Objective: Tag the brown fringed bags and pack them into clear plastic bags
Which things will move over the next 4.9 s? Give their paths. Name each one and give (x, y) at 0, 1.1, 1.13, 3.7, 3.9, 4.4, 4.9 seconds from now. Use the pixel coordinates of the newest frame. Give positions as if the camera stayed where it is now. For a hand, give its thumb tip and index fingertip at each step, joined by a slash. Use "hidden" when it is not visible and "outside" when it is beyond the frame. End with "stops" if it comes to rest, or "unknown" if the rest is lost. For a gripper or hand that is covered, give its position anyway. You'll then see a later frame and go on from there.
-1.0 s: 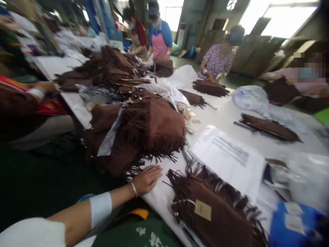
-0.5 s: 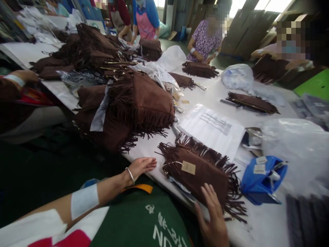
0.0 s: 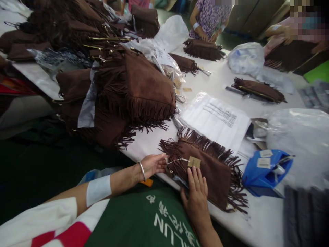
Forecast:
brown fringed bag with paper tag: (203, 170) (203, 171) (202, 170) (202, 151) (201, 167) (205, 170) (194, 166)
left hand: (165, 154)/(169, 158) (170, 163)/(171, 167) (170, 162)/(172, 167) (220, 174)/(231, 177) (205, 192)/(216, 191) (203, 194)/(220, 195) (183, 146)/(186, 142)
right hand: (187, 186)/(189, 170) (180, 184)/(188, 166) (181, 184)/(187, 166) (293, 190)/(298, 178) unknown

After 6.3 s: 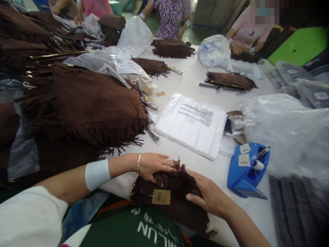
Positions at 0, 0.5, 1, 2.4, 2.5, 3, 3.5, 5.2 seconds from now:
brown fringed bag with paper tag: (172, 196) (177, 195) (177, 187) (176, 189) (173, 188) (172, 186) (174, 188) (172, 170)
right hand: (191, 193)/(184, 172) (217, 188)/(202, 182) (173, 165)/(176, 164) (228, 183)/(215, 170) (210, 192)/(209, 176) (242, 194)/(225, 187) (208, 154)/(191, 159) (180, 185)/(175, 176)

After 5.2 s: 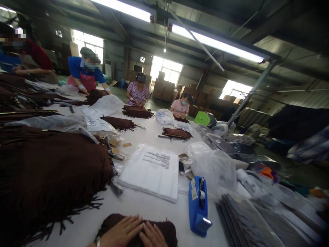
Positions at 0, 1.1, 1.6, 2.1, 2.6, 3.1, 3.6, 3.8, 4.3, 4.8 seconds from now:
brown fringed bag with paper tag: (139, 233) hidden (121, 216) stops

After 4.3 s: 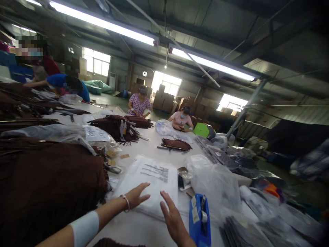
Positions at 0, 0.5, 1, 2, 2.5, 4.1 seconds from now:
clear plastic bag with printed text: (150, 185) (150, 185) (152, 185) (152, 185) (152, 200) (142, 208)
left hand: (147, 198)/(149, 185) (139, 206)/(141, 204) (140, 204)/(140, 203) (147, 191)/(146, 192) (152, 193)/(152, 195) (108, 229)/(112, 232)
right hand: (162, 205)/(162, 194) (153, 228)/(158, 208) (159, 224)/(159, 208) (155, 206)/(154, 209) (157, 206)/(156, 200) (193, 211)/(189, 200)

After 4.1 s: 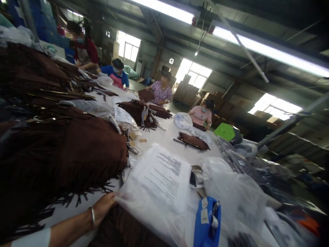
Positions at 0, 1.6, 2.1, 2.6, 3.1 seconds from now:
brown fringed bag with paper tag: (131, 230) (131, 230) outside outside outside
clear plastic bag with printed text: (157, 192) outside outside (162, 245) outside
left hand: (125, 198)/(128, 202) outside outside (116, 196)/(118, 206) outside

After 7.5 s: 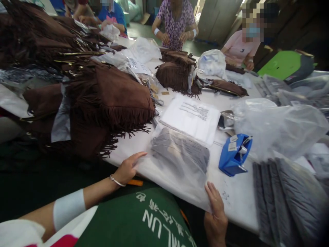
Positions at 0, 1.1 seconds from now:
left hand: (140, 162)/(148, 154) (148, 174)/(159, 173)
right hand: (211, 208)/(206, 187) (184, 198)/(185, 180)

